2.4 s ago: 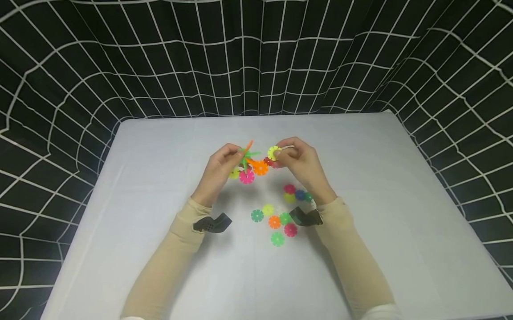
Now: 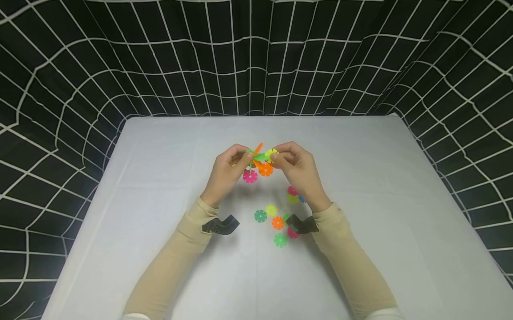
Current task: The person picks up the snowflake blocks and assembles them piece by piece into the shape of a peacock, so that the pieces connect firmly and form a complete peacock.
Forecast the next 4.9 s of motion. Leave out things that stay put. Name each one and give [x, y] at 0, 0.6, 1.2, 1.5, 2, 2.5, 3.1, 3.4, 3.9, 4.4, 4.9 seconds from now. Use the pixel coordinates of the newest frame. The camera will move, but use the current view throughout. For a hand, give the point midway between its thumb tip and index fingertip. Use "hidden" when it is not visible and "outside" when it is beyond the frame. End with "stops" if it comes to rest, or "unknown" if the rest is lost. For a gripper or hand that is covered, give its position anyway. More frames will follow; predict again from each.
multicolored snowflake block assembly: [256, 160] [245, 154] [246, 156] [248, 158] [254, 166] [256, 169] [256, 170] [255, 170] [250, 161] [240, 144] [232, 139]
yellow snowflake block: [271, 156] [262, 146] [263, 149] [265, 151] [272, 166] [274, 170] [273, 172] [272, 173] [269, 157] [246, 126] [225, 120]
teal snowflake block: [261, 216] [261, 216] [258, 209] [261, 197] [283, 147] [277, 151] [275, 154] [271, 155] [262, 140] [227, 125] [211, 131]
left hand: [258, 155] [247, 148] [249, 148] [250, 150] [259, 160] [262, 163] [262, 163] [262, 164] [254, 155] [242, 147] [238, 140]
right hand: [277, 154] [265, 203] [262, 207] [265, 199] [285, 145] [280, 148] [277, 151] [273, 153] [288, 154] [295, 188] [291, 184]

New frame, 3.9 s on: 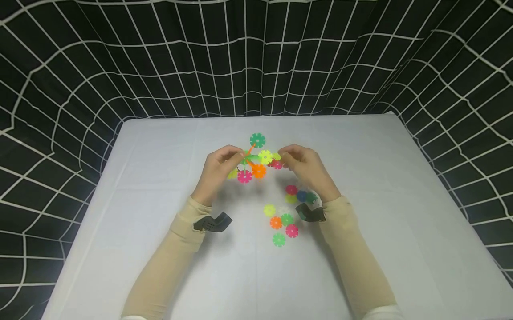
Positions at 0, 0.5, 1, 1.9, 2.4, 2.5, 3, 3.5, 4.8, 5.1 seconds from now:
multicolored snowflake block assembly: [247, 161] [236, 144] [228, 140] [231, 141] [235, 143] [235, 143] [235, 142] [229, 139] [233, 140] [233, 141]
yellow snowflake block: [265, 157] [242, 127] [221, 120] [222, 124] [225, 126] [226, 127] [227, 124] [222, 119] [228, 120] [229, 120]
teal snowflake block: [257, 140] [223, 126] [207, 132] [210, 135] [213, 136] [213, 137] [211, 134] [207, 129] [212, 129] [212, 129]
pink snowflake block: [278, 165] [278, 165] [278, 165] [265, 156] [266, 158] [266, 158] [262, 158] [255, 158] [257, 163] [256, 163]
pink snowflake block: [292, 190] [292, 190] hidden hidden hidden hidden hidden hidden [281, 178] [285, 177]
left hand: [251, 155] [238, 147] [234, 141] [236, 144] stops
right hand: [284, 154] [293, 188] [288, 184] [267, 160] [267, 162] [267, 162] [263, 162] [268, 164] [283, 179] [289, 177]

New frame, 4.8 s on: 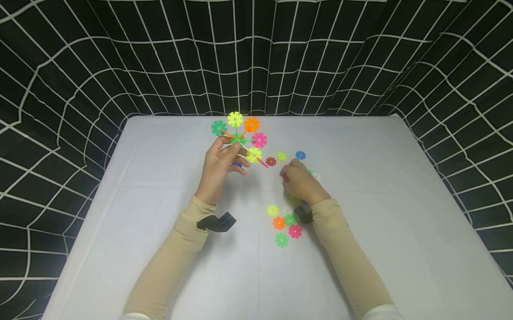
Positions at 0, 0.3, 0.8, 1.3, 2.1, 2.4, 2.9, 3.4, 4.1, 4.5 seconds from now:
yellow snowflake block: [235, 119] [236, 119] [239, 121] [239, 122] [239, 124] [240, 125] [231, 118] [240, 120] [248, 123] [249, 124]
teal snowflake block: [219, 128] [219, 128] [223, 128] [223, 129] [224, 132] [224, 132] [217, 125] [224, 124] [231, 126] [233, 127]
pink snowflake block: [263, 163] [262, 163] [263, 166] [263, 166] [264, 166] [265, 166] [255, 164] [255, 170] [259, 174] [259, 176]
pink snowflake block: [285, 178] [289, 177] [286, 166] [274, 156] [269, 158] [268, 158] [258, 156] [260, 162] [266, 168] [267, 169]
orange snowflake block: [279, 223] [279, 223] [279, 223] [279, 223] [279, 223] [279, 223] [279, 223] [279, 223] [278, 220] [273, 201]
yellow snowflake block: [273, 211] [273, 211] [273, 211] [273, 211] [273, 211] [273, 211] [273, 211] [273, 211] [273, 211] [267, 194]
green snowflake block: [281, 240] [281, 240] [281, 240] [281, 240] [281, 240] [281, 240] [281, 240] [281, 240] [282, 238] [277, 213]
right hand: [287, 179] [293, 177] [284, 172] [275, 155] [274, 161] [273, 162] [281, 159] [315, 166] [287, 240] [281, 218]

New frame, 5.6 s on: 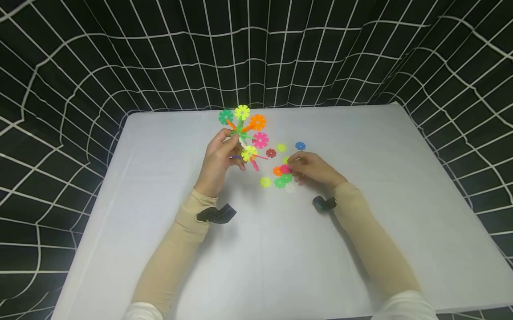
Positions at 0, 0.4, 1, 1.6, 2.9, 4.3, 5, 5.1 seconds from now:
pink snowflake block: [285, 169] [283, 165] [272, 141] [268, 139] stops
right hand: [292, 167] [287, 167] [278, 146] [275, 145] [272, 150] stops

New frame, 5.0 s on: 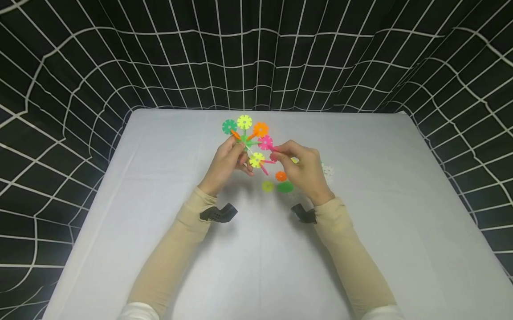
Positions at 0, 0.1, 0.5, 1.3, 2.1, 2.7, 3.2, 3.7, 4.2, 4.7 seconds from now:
pink snowflake block: [275, 149] [275, 147] [270, 147] [265, 152] [266, 153] [266, 153] [267, 153] [271, 154] [271, 154] [265, 143]
orange snowflake block: [281, 177] [281, 177] [281, 177] [280, 176] [280, 175] [276, 147] stops
right hand: [278, 155] [278, 153] [273, 153] [282, 182] [285, 176] [280, 149] [279, 150] [279, 150] [279, 148] [280, 146]

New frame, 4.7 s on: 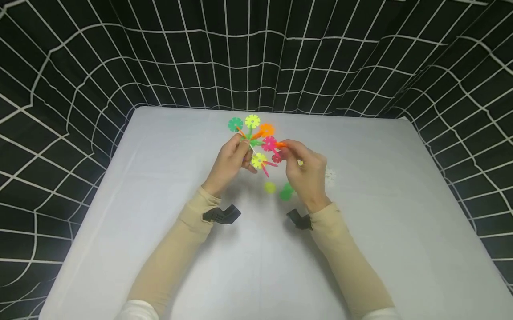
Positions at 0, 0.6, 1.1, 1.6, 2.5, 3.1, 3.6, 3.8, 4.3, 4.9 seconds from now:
multicolored snowflake block assembly: [252, 144] [254, 144] [255, 144] [256, 147] [263, 148] [255, 146] [260, 149] stops
yellow snowflake block: [252, 121] [253, 121] [254, 122] [256, 124] [269, 127] [255, 119] [264, 126] stops
teal snowflake block: [236, 124] [235, 123] [236, 125] [239, 127] [249, 125] stops
pink snowflake block: [271, 164] [273, 164] [275, 165] [274, 169] [273, 173] [270, 166] [274, 175] stops
pink snowflake block: [270, 144] [273, 146] [275, 148] [273, 148] hidden [273, 158] [281, 168] stops
orange snowflake block: [281, 145] [282, 147] [283, 145] [284, 148] [269, 156] [280, 148] hidden hidden hidden hidden
left hand: [251, 147] [253, 147] [254, 148] [254, 149] [260, 150] [259, 137] [261, 150] stops
right hand: [285, 147] [291, 148] [290, 146] [294, 149] [279, 155] [286, 144] [279, 158] stops

